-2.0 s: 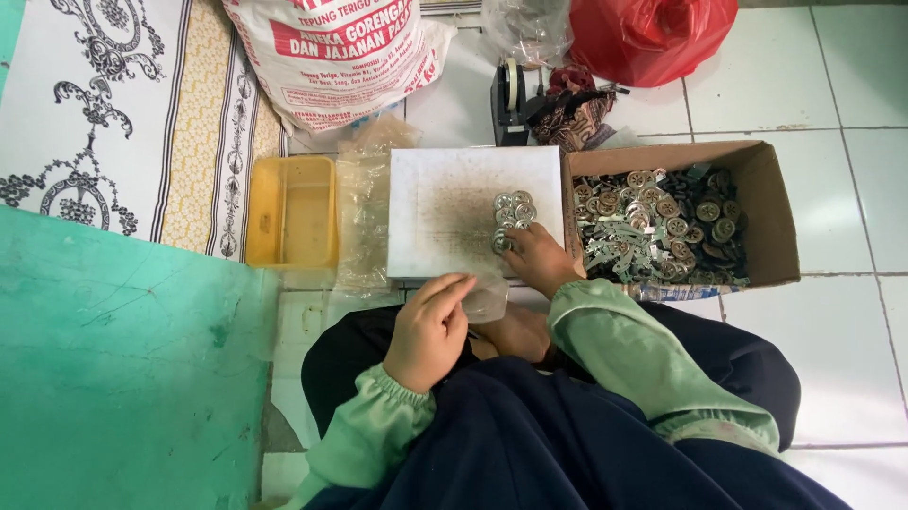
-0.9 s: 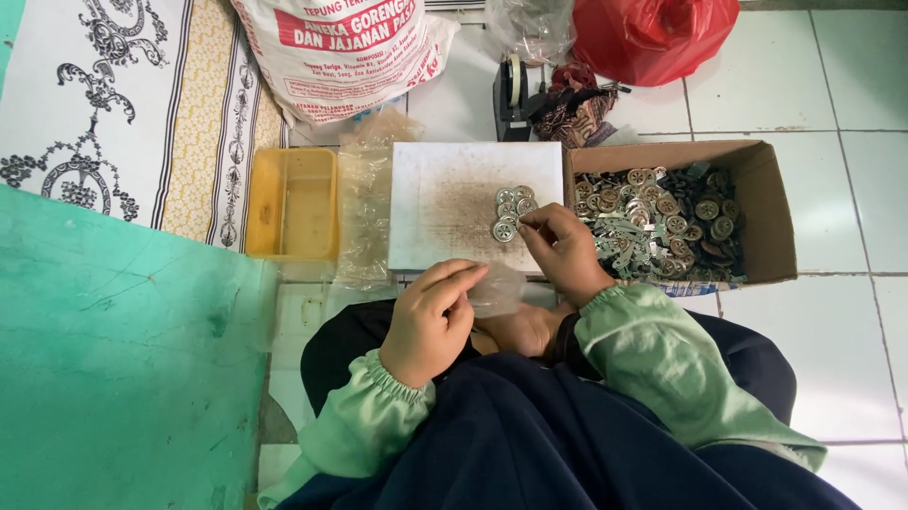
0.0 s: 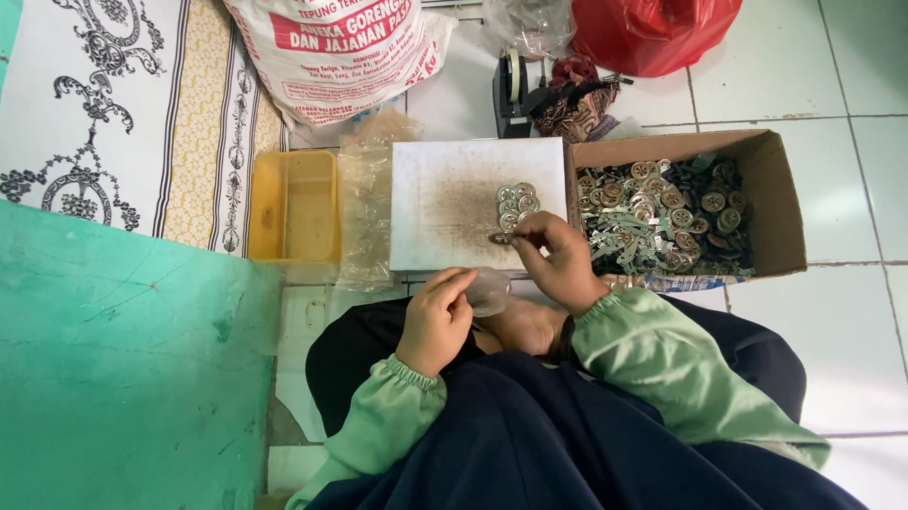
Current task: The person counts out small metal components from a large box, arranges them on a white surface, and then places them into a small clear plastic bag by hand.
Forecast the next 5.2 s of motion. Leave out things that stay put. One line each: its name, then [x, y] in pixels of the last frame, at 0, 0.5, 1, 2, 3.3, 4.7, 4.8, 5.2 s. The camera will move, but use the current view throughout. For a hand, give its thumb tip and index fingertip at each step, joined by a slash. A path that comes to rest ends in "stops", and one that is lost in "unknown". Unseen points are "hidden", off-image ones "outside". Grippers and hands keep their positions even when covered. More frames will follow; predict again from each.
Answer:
small clear plastic bag: [487, 292] [504, 298] [503, 294] [492, 299] [508, 293] [494, 298] [498, 317] [492, 312]
left hand: [458, 292]/[474, 267] [467, 301]/[494, 273] [472, 289]/[492, 266] [458, 292]/[483, 265] [475, 277]/[501, 251] [466, 298]/[489, 271] [466, 304]/[496, 277] [462, 307]/[491, 281]
right hand: [516, 239]/[516, 230] [548, 216]/[547, 208] [534, 228]/[543, 217] [509, 230]/[517, 215] [533, 212]/[545, 200] [521, 226]/[524, 219] [518, 221]/[521, 212] [510, 220]/[512, 203]

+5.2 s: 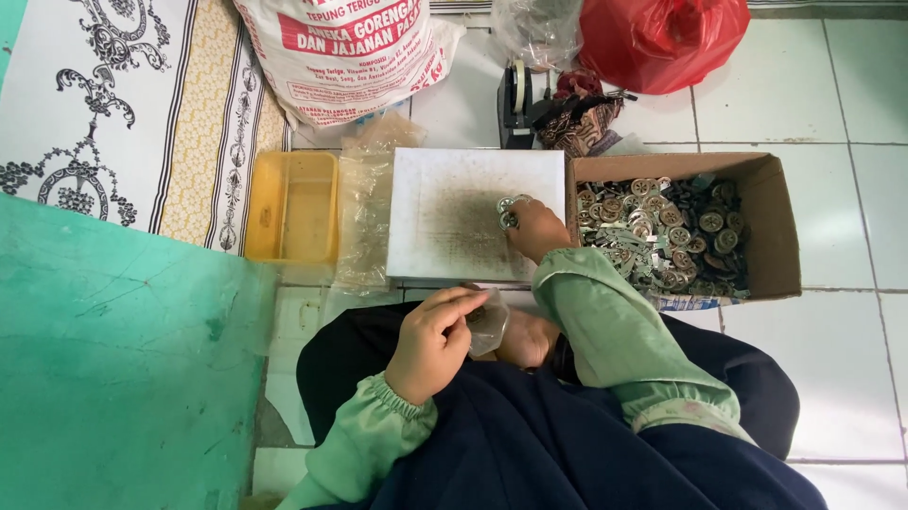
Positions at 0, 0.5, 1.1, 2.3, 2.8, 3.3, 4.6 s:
small clear plastic bag: [487, 322] [489, 319] [505, 313] [518, 255] [485, 283] [474, 301] [479, 289]
left hand: [456, 316]/[486, 291] [464, 311]/[486, 286] [473, 308]/[500, 284] [491, 248]/[512, 223] [452, 283]/[475, 252] [441, 300]/[462, 270] [461, 284]/[476, 257]
right hand: [508, 228]/[511, 211] [520, 237]/[522, 232] [533, 252]/[535, 245] [530, 236]/[533, 214] [508, 211]/[512, 195] [504, 218]/[519, 198] [490, 279]/[485, 258]

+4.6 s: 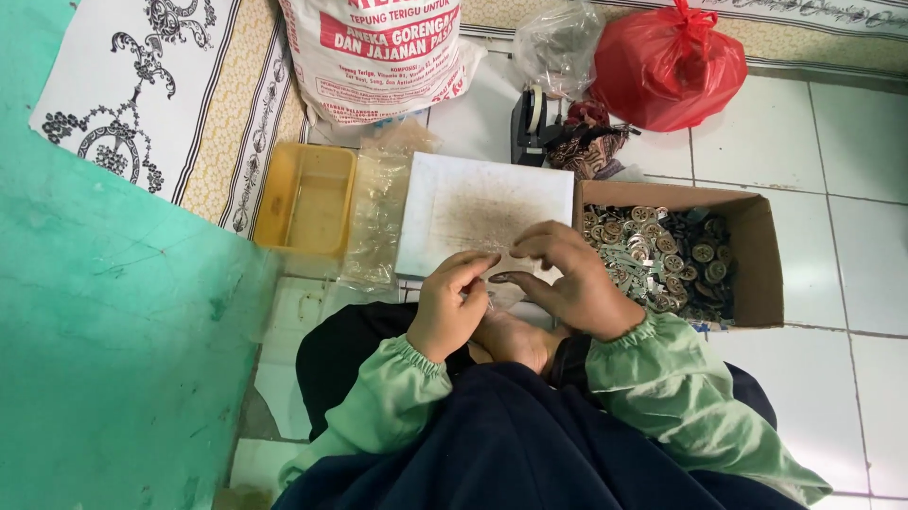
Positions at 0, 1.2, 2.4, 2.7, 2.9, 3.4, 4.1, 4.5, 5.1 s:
small clear plastic bag: [499, 283] [515, 300] [528, 276] [533, 287] [533, 292] [559, 256] [543, 198] [520, 232] [518, 233]
left hand: [479, 278]/[497, 253] [513, 323]/[490, 248] [513, 323]/[512, 302] [518, 324]/[523, 307] [519, 321]/[525, 312] [533, 261]/[541, 266] [521, 200]/[521, 198] [501, 276]/[503, 272] [503, 283]/[505, 279]
right hand: [512, 273]/[511, 252] [557, 308]/[563, 307] [570, 261]/[578, 257] [575, 257]/[580, 254] [570, 272]/[576, 264] [581, 273]/[598, 228] [571, 213]/[568, 205] [542, 298]/[539, 276] [514, 291]/[512, 291]

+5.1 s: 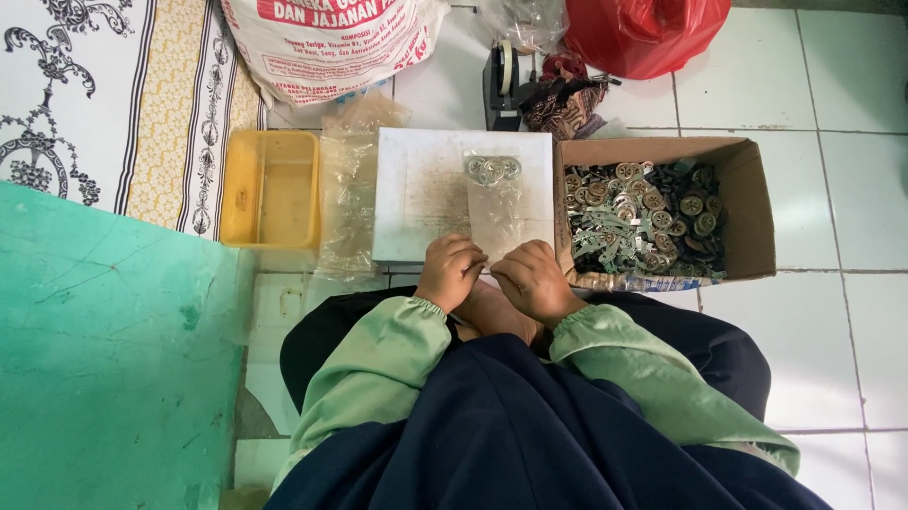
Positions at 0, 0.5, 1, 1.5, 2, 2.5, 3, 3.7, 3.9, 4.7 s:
small clear plastic bag: [495, 208] [493, 216] [491, 217] [491, 214] [491, 225] [491, 227] [492, 230] [493, 218] stops
left hand: [485, 261]/[487, 257] [471, 276]/[472, 276] [476, 281]/[474, 277] [497, 238]/[507, 236] [507, 264]/[520, 217] [490, 263]/[491, 245] [474, 275]/[481, 263] [474, 258]/[471, 257] [472, 246]/[462, 260] [471, 244]/[471, 246]
right hand: [495, 269]/[493, 270] [511, 283]/[515, 280] [510, 293]/[509, 273] [519, 276]/[511, 270] [516, 286]/[506, 282] [517, 269]/[508, 260] [523, 270]/[510, 261] [520, 257]/[525, 257] [519, 250]/[522, 248] [473, 223]/[475, 219]

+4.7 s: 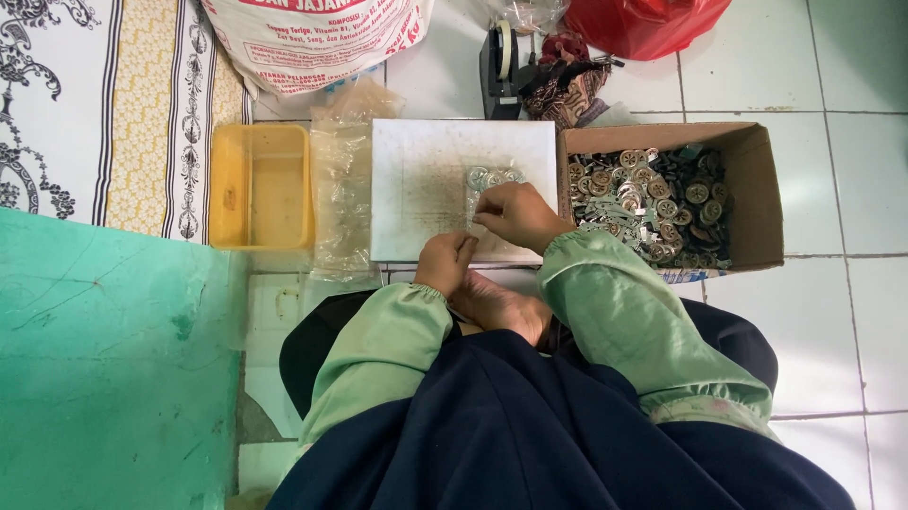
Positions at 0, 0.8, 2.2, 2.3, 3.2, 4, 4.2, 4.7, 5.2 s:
small clear plastic bag: [492, 211] [497, 216] [499, 227] [499, 226] [499, 224] [502, 232] stops
left hand: [474, 240]/[474, 241] [478, 247]/[474, 244] [491, 272]/[490, 266] [489, 270]/[489, 265] [485, 253]/[481, 260] [485, 258]/[483, 254] [486, 248]/[481, 245] [501, 263]/[508, 246] [496, 284]/[508, 248]
right hand: [476, 218]/[479, 214] [523, 256]/[531, 229] [522, 272]/[523, 267] [522, 268]/[523, 265] [521, 254]/[520, 254] [522, 256]/[521, 250] [521, 248]/[519, 238] [517, 248]/[523, 233] [505, 282]/[510, 240]

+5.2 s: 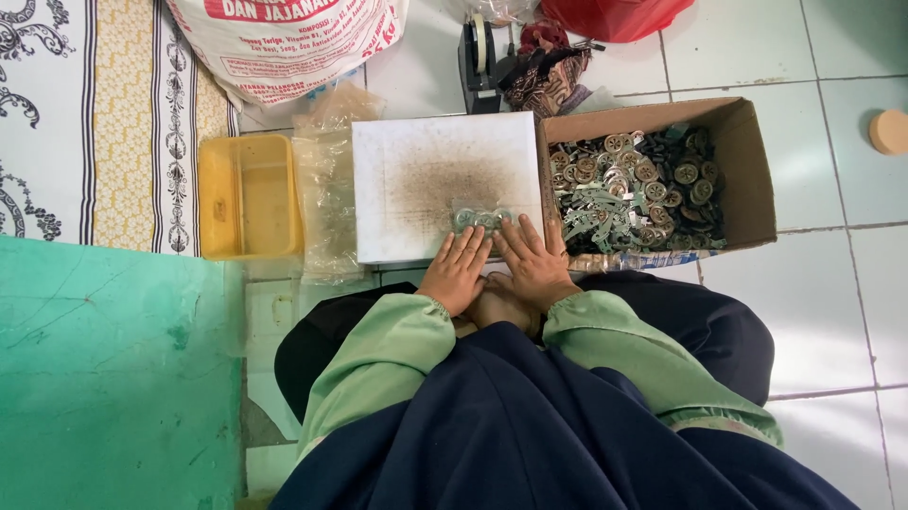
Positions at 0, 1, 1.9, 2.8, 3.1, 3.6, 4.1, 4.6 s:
small clear plastic bag: [484, 225] [482, 222] [476, 208] [479, 229] stops
left hand: [484, 277]/[492, 240] [479, 277]/[487, 239] [475, 265]/[482, 223] [480, 291]/[484, 239] stops
right hand: [492, 275]/[494, 233] [494, 282]/[494, 232] [498, 214]/[500, 189] [446, 138]/[453, 128] [444, 138]/[454, 131] [446, 136]/[457, 128] [494, 76]/[494, 80] [485, 90]/[487, 94]

